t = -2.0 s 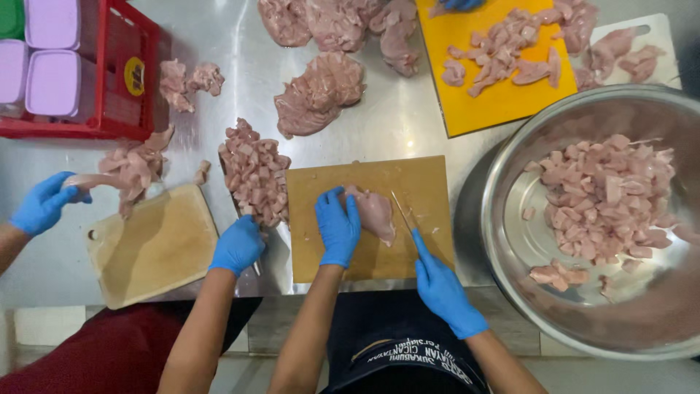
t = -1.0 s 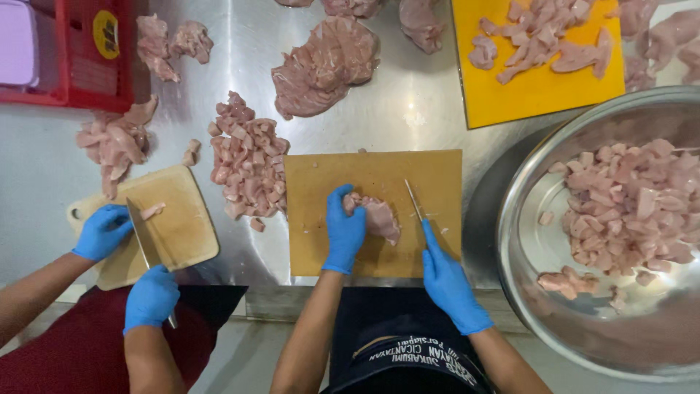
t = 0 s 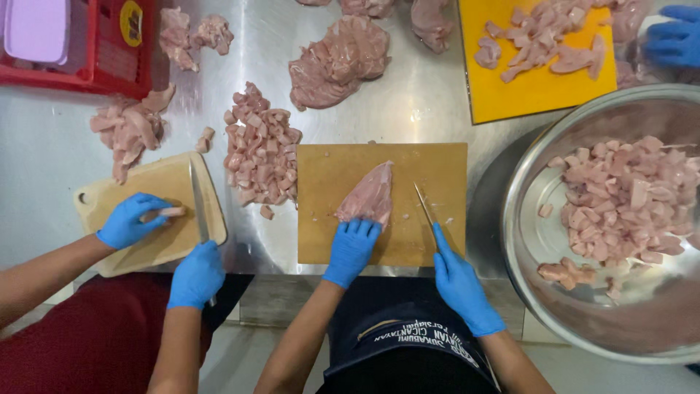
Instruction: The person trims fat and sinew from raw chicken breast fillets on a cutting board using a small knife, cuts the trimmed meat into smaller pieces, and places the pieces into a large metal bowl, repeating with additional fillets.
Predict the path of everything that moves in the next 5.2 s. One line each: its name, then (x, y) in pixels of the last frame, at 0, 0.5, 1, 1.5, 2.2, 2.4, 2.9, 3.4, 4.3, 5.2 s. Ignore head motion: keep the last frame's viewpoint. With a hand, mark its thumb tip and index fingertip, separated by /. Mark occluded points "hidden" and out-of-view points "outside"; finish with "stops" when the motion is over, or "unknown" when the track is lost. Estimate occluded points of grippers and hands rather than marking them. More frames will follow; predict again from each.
small red-handled knife: (430, 219) (452, 213) (392, 241) (377, 236) (430, 263) (435, 256) (430, 260) (448, 231) (412, 220) (397, 235)
raw chicken breast fillet: (369, 199) (385, 206) (380, 208) (378, 210) (384, 211) (384, 211) (384, 211) (404, 190) (389, 216) (385, 220)
small chicken chunk: hidden hidden hidden hidden (297, 222) (285, 184) hidden hidden hidden hidden
left hand: (372, 237)/(378, 225) (366, 200)/(364, 192) (369, 231)/(359, 234) (370, 240)/(363, 239) (305, 224)/(302, 226) (289, 194)/(284, 185) (262, 130)/(257, 129) (419, 206)/(398, 190) (382, 198)/(375, 183) (372, 207)/(362, 194)
right hand: (436, 257)/(440, 225) (452, 249)/(461, 213) (404, 274)/(397, 241) (400, 266)/(383, 239) (458, 296)/(443, 269) (457, 287)/(441, 260) (448, 291)/(441, 262) (451, 267)/(458, 235) (417, 261)/(420, 226) (399, 270)/(403, 238)

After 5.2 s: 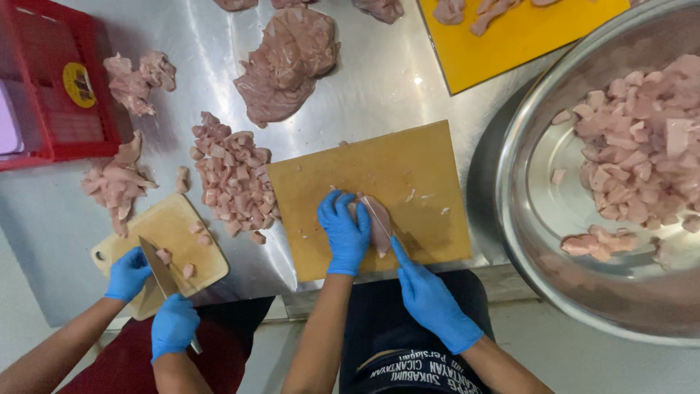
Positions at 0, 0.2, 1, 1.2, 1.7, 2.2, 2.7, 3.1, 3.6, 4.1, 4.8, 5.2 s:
small red-handled knife: (390, 235) (387, 233) (425, 222) (427, 223) (426, 221) (439, 205) (437, 214) (401, 224) (399, 215) (398, 198) (386, 167) (401, 175)
raw chicken breast fillet: (374, 222) (374, 222) (344, 220) (349, 231) (372, 229) (362, 185) (373, 172) (362, 179) (367, 176) (365, 174) (369, 173) (382, 167)
left hand: (363, 207)/(349, 196) (363, 206)/(349, 195) (345, 250)/(342, 241) (353, 252)/(335, 242) (367, 240)/(365, 230) (384, 219)/(376, 216) (375, 180)/(360, 159) (352, 182)/(344, 171) (364, 196)/(356, 184) (373, 194)/(364, 180) (374, 194)/(367, 178) (390, 181)/(374, 162)
right hand: (400, 273)/(397, 238) (398, 271)/(395, 235) (435, 263)/(434, 228) (438, 264)/(436, 228) (437, 262)/(436, 225) (448, 249)/(450, 212) (444, 257)/(445, 220) (424, 253)/(411, 229) (428, 243)/(409, 218) (417, 217)/(394, 194) (411, 190)/(401, 173) (420, 201)/(416, 183)

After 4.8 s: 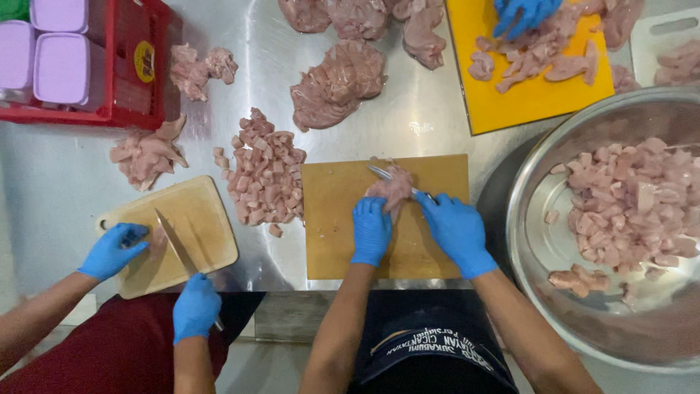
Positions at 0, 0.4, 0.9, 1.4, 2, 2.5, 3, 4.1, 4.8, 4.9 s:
small red-handled knife: (407, 187) (418, 197) (426, 186) (421, 173) (442, 205) (392, 212) (378, 213) (376, 228) (402, 262) (404, 260)
chicken strip with sinew: hidden hidden hidden hidden hidden hidden hidden (348, 241) (316, 259) (322, 231)
left hand: (388, 211)/(385, 195) (404, 202)/(393, 183) (402, 206)/(395, 187) (402, 205)/(397, 187) (385, 186)/(379, 178) (365, 197)/(359, 187) (361, 205)/(359, 197) (334, 252)/(332, 246) (256, 245)/(259, 243) (261, 248)/(263, 244)
right hand: (426, 210)/(419, 195) (431, 222)/(430, 207) (447, 213)/(438, 194) (442, 195)/(431, 176) (448, 230)/(450, 214) (401, 234)/(398, 208) (389, 236)/(385, 209) (390, 254)/(386, 228) (422, 290)/(414, 263) (423, 287)/(415, 261)

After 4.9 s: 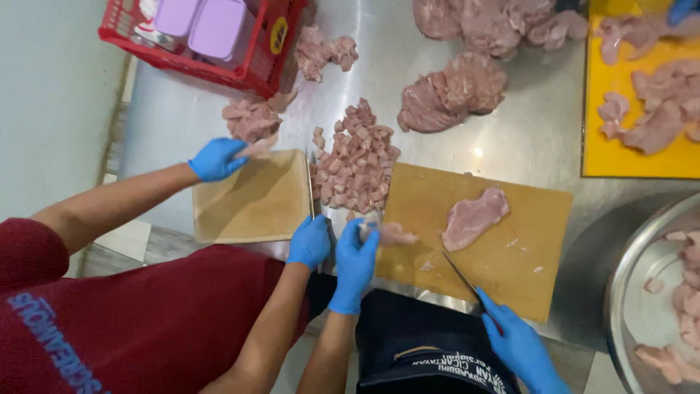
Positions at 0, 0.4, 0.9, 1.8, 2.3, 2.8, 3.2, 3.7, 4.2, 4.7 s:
small red-handled knife: (469, 286) (483, 294) (550, 304) (501, 258) (482, 257) (482, 258) (480, 256) (475, 241) (485, 226) (500, 242)
raw chicken breast fillet: (475, 219) (475, 219) (488, 205) (464, 244) stops
left hand: (327, 233)/(329, 230) (314, 160)/(295, 156) (493, 211)/(482, 194) (459, 215)/(454, 205) (449, 214)/(452, 207) (447, 221)/(453, 214) (443, 229)/(450, 220) (453, 223)/(454, 216) (447, 222)/(454, 212) (462, 219)/(455, 212)
right hand: (484, 319)/(481, 290) (494, 324)/(492, 293) (547, 338)/(562, 313) (506, 295)/(510, 267) (485, 294)/(488, 267) (487, 294)/(490, 268) (485, 293)/(485, 265) (474, 278)/(478, 248) (482, 260)/(488, 237) (503, 275)/(508, 251)

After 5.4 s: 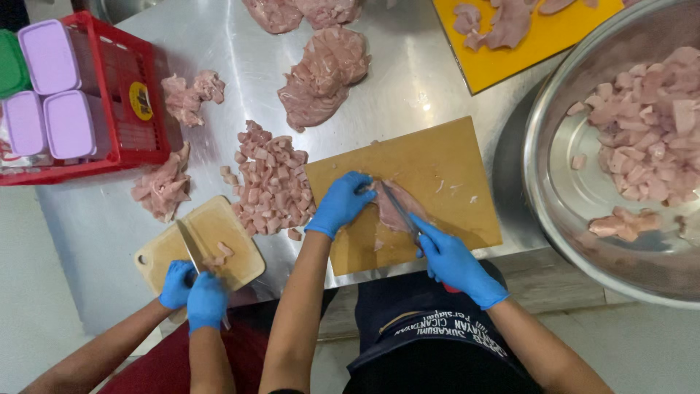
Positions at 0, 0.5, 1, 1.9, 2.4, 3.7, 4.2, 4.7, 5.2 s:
small red-handled knife: (410, 222) (417, 224) (432, 219) (410, 185) (423, 210) (428, 216) (438, 225) (446, 237) (441, 217)
raw chicken breast fillet: (398, 208) (399, 206) (401, 208) (376, 209) (384, 200) (386, 200) (386, 200) (386, 200) (402, 200)
small scrap of chicken fat: hidden hidden hidden hidden hidden (176, 158) (193, 117) hidden hidden
left hand: (374, 193)/(369, 182) (372, 179)/(373, 174) (382, 181)/(377, 179) (383, 173)/(379, 166) (374, 168)/(373, 163) (170, 170)/(176, 157) (179, 121)/(187, 103) (352, 185)/(343, 168) (393, 174)/(388, 169)
right hand: (420, 240)/(411, 217) (430, 246)/(422, 220) (443, 241)/(440, 221) (370, 183)/(367, 165) (428, 212)/(419, 190) (433, 217)/(422, 200) (443, 228)/(429, 209) (455, 243)/(445, 219) (450, 236)/(444, 209)

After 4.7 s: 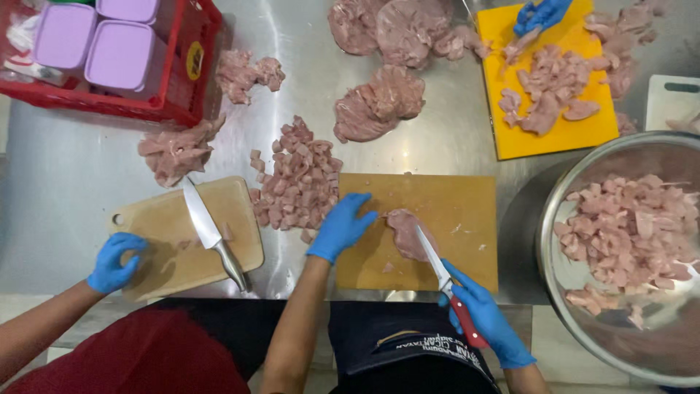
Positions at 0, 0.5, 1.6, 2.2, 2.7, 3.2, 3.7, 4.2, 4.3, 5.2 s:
small red-handled knife: (445, 282) (445, 263) (449, 242) (455, 244) (453, 240) (461, 243) (462, 255) (437, 248) (436, 250) (431, 253)
raw chicken breast fillet: (408, 235) (417, 237) (421, 236) (423, 245) (418, 238) (390, 247) (427, 234) (421, 230) (421, 230) (415, 233)
left hand: (373, 211)/(367, 194) (407, 212)/(402, 207) (415, 220)/(401, 209) (415, 225)/(410, 212) (414, 228)/(392, 209) (390, 237)/(364, 215) (410, 221)/(399, 197) (416, 232)/(414, 226) (414, 232)/(412, 227) (408, 239)/(407, 234)
right hand: (454, 289)/(446, 266) (451, 282)/(447, 256) (460, 270)/(458, 242) (466, 271)/(462, 245) (463, 268)/(461, 242) (468, 270)/(467, 245) (468, 282)/(469, 253) (446, 280)/(444, 248) (447, 284)/(443, 251) (448, 290)/(438, 254)

